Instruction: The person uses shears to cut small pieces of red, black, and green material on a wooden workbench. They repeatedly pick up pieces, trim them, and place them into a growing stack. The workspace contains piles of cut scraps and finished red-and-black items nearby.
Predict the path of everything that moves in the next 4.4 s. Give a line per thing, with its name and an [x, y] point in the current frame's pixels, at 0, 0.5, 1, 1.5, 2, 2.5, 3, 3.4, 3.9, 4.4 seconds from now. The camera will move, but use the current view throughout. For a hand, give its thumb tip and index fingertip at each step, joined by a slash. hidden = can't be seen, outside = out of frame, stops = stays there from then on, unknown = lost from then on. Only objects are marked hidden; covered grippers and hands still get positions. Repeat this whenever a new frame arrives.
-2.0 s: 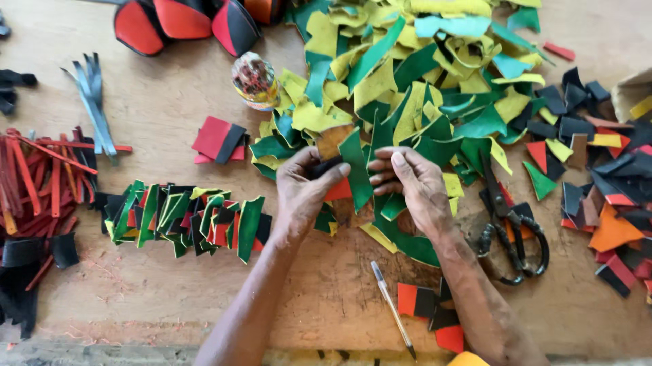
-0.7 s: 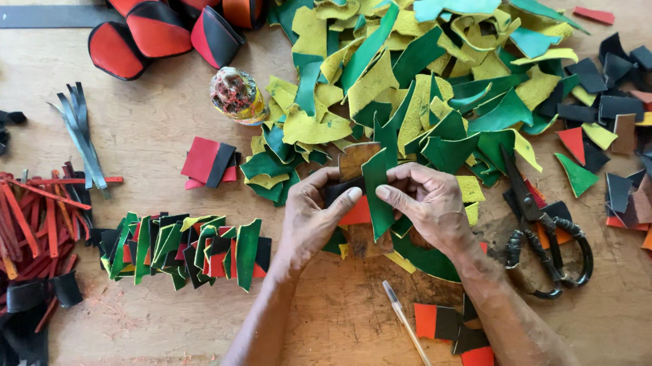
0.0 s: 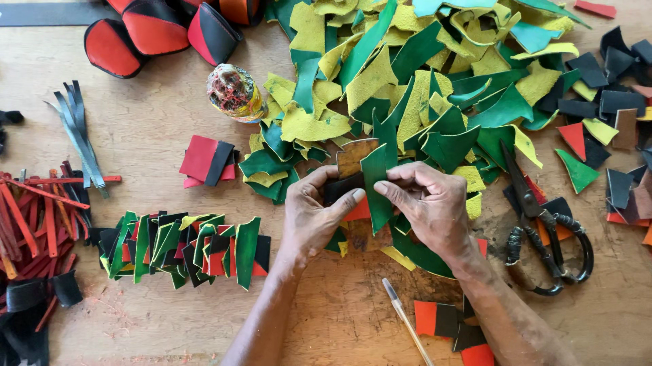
green leather strip: [377, 188] [371, 189] [373, 182] [374, 176] [401, 163] [381, 188] [276, 225] [281, 210] [259, 214] [253, 243]
red-and-black leather piece: [350, 197] [343, 198] [347, 195] [349, 191] [342, 169] [343, 203] hidden hidden hidden [234, 242]
red-and-black leather rectangle: [436, 319] [436, 319] [436, 319] [436, 319] [436, 319] [436, 319] [436, 319] [436, 319] [436, 319] [456, 306]
left hand: [362, 194]/[355, 173] [359, 191]/[349, 177] [350, 185]/[348, 170] [354, 180]/[337, 176] [352, 177]/[339, 170] [339, 224]/[333, 194] [257, 254]/[223, 223] [266, 256]/[265, 219] [268, 241]/[266, 219] [440, 295]/[460, 264]
right hand: [380, 187]/[387, 177] [406, 167]/[390, 161] [380, 196]/[386, 171] [381, 185]/[389, 175] [414, 171]/[420, 141] [351, 202]/[349, 185] [274, 227]/[254, 212] [302, 218]/[288, 199] [431, 181]/[428, 166] [487, 286]/[481, 251]

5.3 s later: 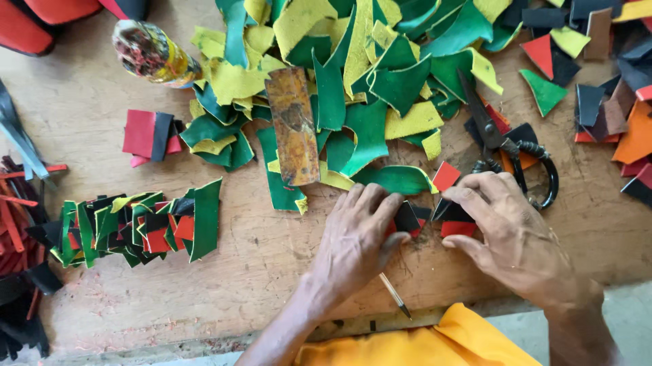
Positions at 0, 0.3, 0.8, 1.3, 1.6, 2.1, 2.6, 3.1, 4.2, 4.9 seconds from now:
brown rectangular template: [293, 127] [293, 127] [301, 120] [298, 95] [294, 106] [304, 107] [410, 126] [441, 109] [419, 164] [419, 164]
red-and-black leather rectangle: [401, 219] [399, 220] [390, 182] [308, 123] [299, 115] [302, 120] [394, 134] [427, 141] [438, 92] [438, 95]
black-handled shears: [495, 140] [495, 140] [495, 140] [495, 140] [495, 140] [495, 140] [495, 140] [504, 145] [461, 187] [454, 190]
crimson-and-black leather piece with brown back: [446, 206] [432, 207] [411, 209] stops
left hand: [405, 239]/[401, 197] [329, 152]/[297, 127] [297, 130]/[289, 110] [286, 152]/[286, 100] [292, 143]/[283, 103] [293, 137]/[286, 98] [386, 155]/[383, 105] [422, 152]/[429, 123] [452, 119]/[453, 81] [453, 121]/[455, 82]
right hand: [443, 242]/[443, 192] [400, 236]/[401, 201] [400, 178]/[399, 162] [317, 119]/[316, 96] [311, 117]/[315, 105] [325, 130]/[316, 115] [420, 191]/[424, 162] [507, 197]/[529, 179] [437, 232]/[437, 207] [429, 218]/[437, 216]

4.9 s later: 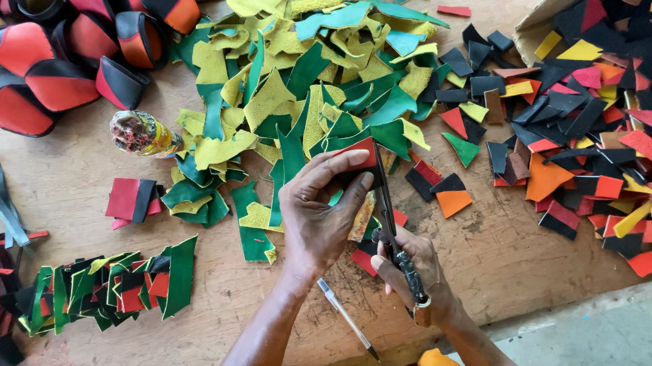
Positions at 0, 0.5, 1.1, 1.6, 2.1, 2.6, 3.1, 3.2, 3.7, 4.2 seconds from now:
brown rectangular template: [362, 216] [362, 216] [362, 216] [362, 216] [362, 216] [362, 216] [361, 179] [359, 180] [369, 181] [326, 192]
red-and-black leather rectangle: [360, 163] [360, 164] [363, 164] [367, 164] [382, 174] [379, 182] [383, 202] [381, 200] [365, 193] [314, 194]
black-handled shears: [390, 234] [388, 231] [387, 230] [389, 227] [397, 223] [452, 184] stops
left hand: [369, 180]/[364, 154] [371, 181]/[366, 152] [372, 181]/[368, 154] [375, 183]/[373, 156] [389, 191]/[389, 166] [382, 193]/[377, 159] [357, 202]/[339, 165] [356, 207]/[338, 167] [362, 212]/[358, 169] [311, 199]/[310, 176]
right hand: [374, 259]/[382, 257] [373, 258]/[379, 251] [374, 247]/[379, 248] [374, 245]/[382, 250] [379, 235]/[380, 239] [441, 220]/[471, 208] [395, 201]/[395, 189] [394, 200]/[392, 187] [379, 191]/[379, 179] [338, 182]/[340, 161]

